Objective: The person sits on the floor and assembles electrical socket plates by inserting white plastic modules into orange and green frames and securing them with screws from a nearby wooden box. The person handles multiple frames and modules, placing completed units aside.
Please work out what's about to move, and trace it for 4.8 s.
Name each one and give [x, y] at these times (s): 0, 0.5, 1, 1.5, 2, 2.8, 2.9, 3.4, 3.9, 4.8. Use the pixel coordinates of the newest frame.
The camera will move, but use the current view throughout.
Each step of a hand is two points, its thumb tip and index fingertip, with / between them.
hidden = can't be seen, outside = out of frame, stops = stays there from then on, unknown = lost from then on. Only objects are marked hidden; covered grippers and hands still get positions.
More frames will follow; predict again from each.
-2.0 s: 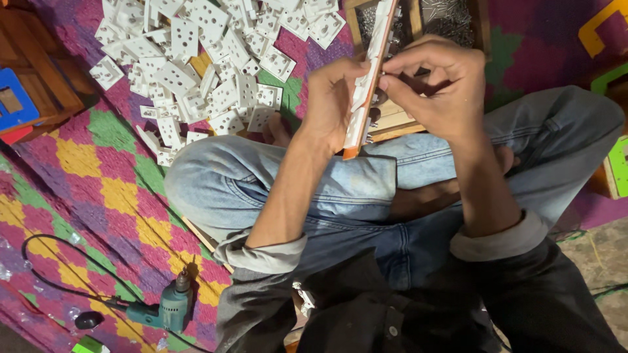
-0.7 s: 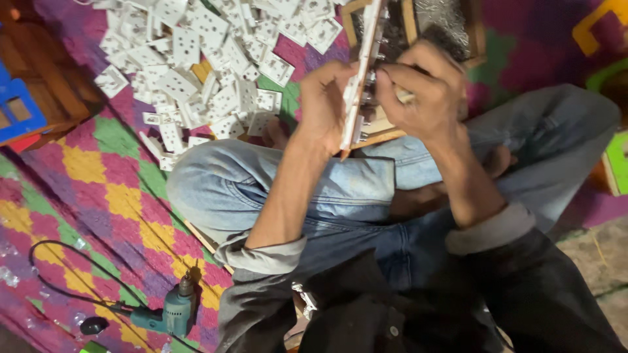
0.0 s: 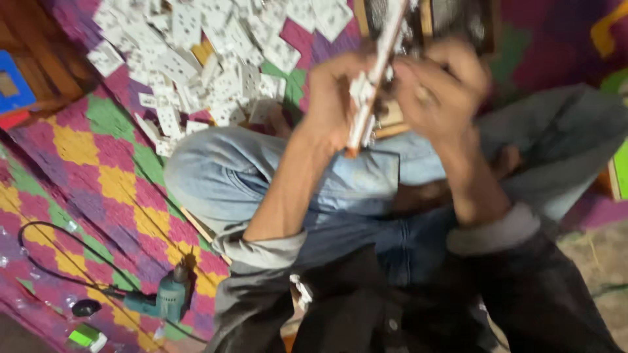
orange socket plate with white modules: [378, 67] [367, 64] [365, 60] [378, 13] [370, 15] [365, 8] [366, 7] [370, 32] [345, 44] [336, 43]
left hand: [364, 61]/[385, 56] [355, 65]/[372, 71] [357, 58]/[366, 41] [397, 79]/[365, 8] [395, 75]/[352, 11] [387, 65]/[348, 7] [386, 63]/[344, 5] [381, 43]/outside [335, 13]/[318, 12] [325, 48]/outside
right hand: [398, 69]/[402, 62] [383, 66]/[382, 57] [436, 49]/[444, 33] [455, 46]/[455, 37] [463, 30]/[458, 26] [404, 57]/[411, 45] [400, 64]/[403, 47] [396, 48]/[397, 43] unknown

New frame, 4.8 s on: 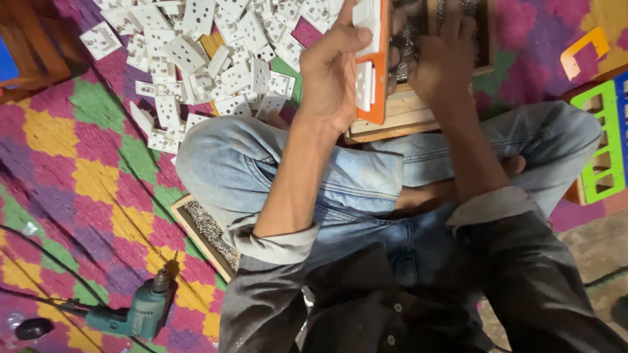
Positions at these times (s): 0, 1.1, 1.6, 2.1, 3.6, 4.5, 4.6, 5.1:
orange socket plate with white modules: [372, 34] [414, 43] [412, 44] [409, 42] outside [342, 90] [322, 9] outside
left hand: [364, 36]/outside [391, 52]/[418, 66] [389, 53]/[426, 63] [384, 60]/[422, 58] [542, 32]/outside [326, 295]/[383, 86] [309, 215]/outside outside
right hand: [418, 67]/[418, 44] [427, 65]/[457, 36] [417, 71]/[448, 46] [435, 59]/[445, 52] [381, 175]/[379, 158] [419, 9]/[424, 17] [408, 14]/[412, 23] outside

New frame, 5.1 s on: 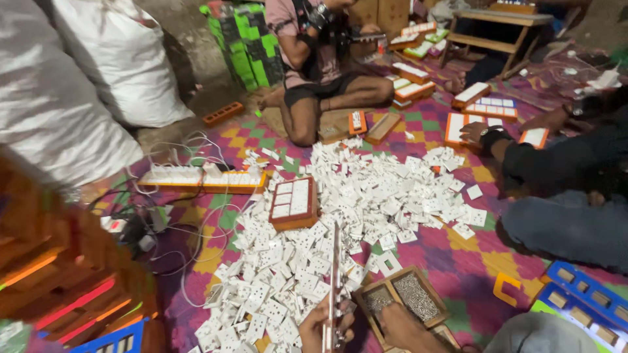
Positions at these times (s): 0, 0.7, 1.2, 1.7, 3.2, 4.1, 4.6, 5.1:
orange socket plate with white modules: [334, 289] [376, 281] [367, 298] [368, 303] [351, 309] [345, 313] [328, 305] [324, 312]
left hand: [323, 308]/[339, 285] [359, 314]/[376, 308] [354, 327]/[376, 312] [355, 329]/[372, 313] [339, 326]/[359, 311] [337, 329]/[355, 312] [352, 339]/[327, 304] [347, 328]/[310, 309]
right hand: [383, 309]/[385, 312] [354, 308]/[355, 301] [353, 331]/[349, 314] [357, 323]/[359, 311] [344, 349]/[344, 316] [350, 342]/[352, 311] [418, 328]/[418, 327] [420, 326]/[418, 325]

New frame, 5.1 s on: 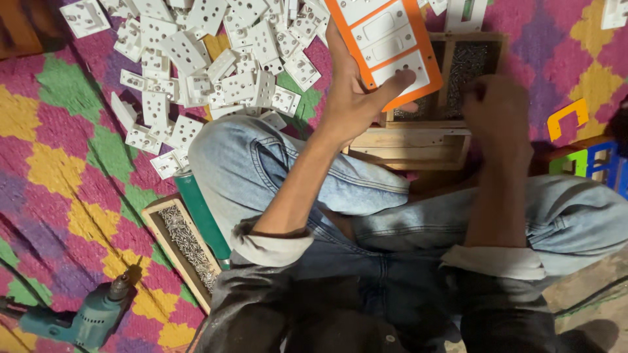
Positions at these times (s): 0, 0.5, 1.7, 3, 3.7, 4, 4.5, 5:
orange socket plate with white modules: [378, 24] [386, 28] [363, 0] [394, 15] [402, 39] [411, 50] [420, 43] [409, 47]
left hand: [409, 74]/[349, 3] [409, 73]/[351, 2] [390, 78]/[344, 16] [342, 93]/[358, 88] [354, 105]/[371, 100] [369, 111]/[393, 74] [376, 105]/[402, 76] [369, 97]/[391, 80]
right hand: [471, 93]/[467, 89] [457, 73]/[467, 64] [415, 86]/[422, 73] [435, 121]/[436, 106] [420, 129]/[414, 116] [414, 137]/[412, 121] [418, 132]/[412, 121] [427, 127]/[422, 106]

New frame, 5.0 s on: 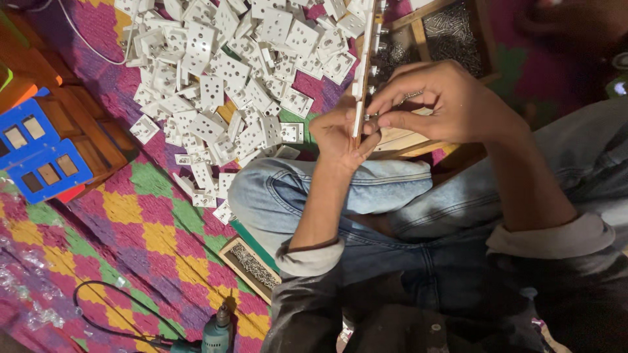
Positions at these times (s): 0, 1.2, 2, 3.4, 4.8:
orange socket plate with white modules: [366, 54] [352, 38] [360, 54] stops
left hand: [348, 111]/[366, 86] [335, 110]/[347, 102] [347, 97]/[373, 95] [349, 99]/[371, 97] [348, 102]/[368, 97]
right hand: [385, 125]/[372, 110] [385, 102]/[384, 69] [374, 93]/[381, 74] [368, 112]/[365, 100] [385, 106]/[367, 101]

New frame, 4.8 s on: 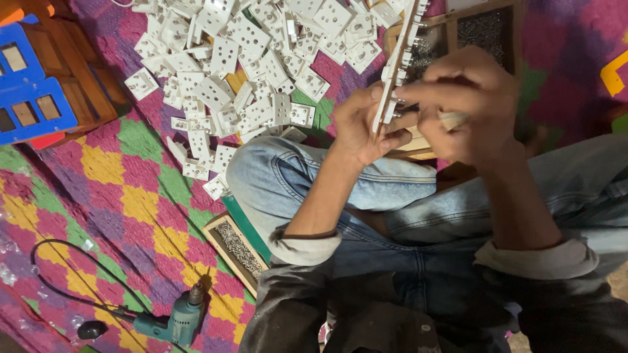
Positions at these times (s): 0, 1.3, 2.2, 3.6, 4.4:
orange socket plate with white modules: [400, 47] [396, 42] [444, 89] [439, 137] [459, 131]
shallow rectangular wooden socket box: [424, 137] [424, 137] [424, 137] [441, 156] [459, 147]
left hand: [373, 91]/[394, 90] [368, 88]/[385, 92] [388, 117]/[404, 94] [374, 132]/[383, 120] [384, 129]/[393, 119]
right hand: [419, 100]/[405, 92] [421, 94]/[396, 90] [553, 4]/[540, 4] [507, 131]/[512, 124] [509, 112]/[540, 93]

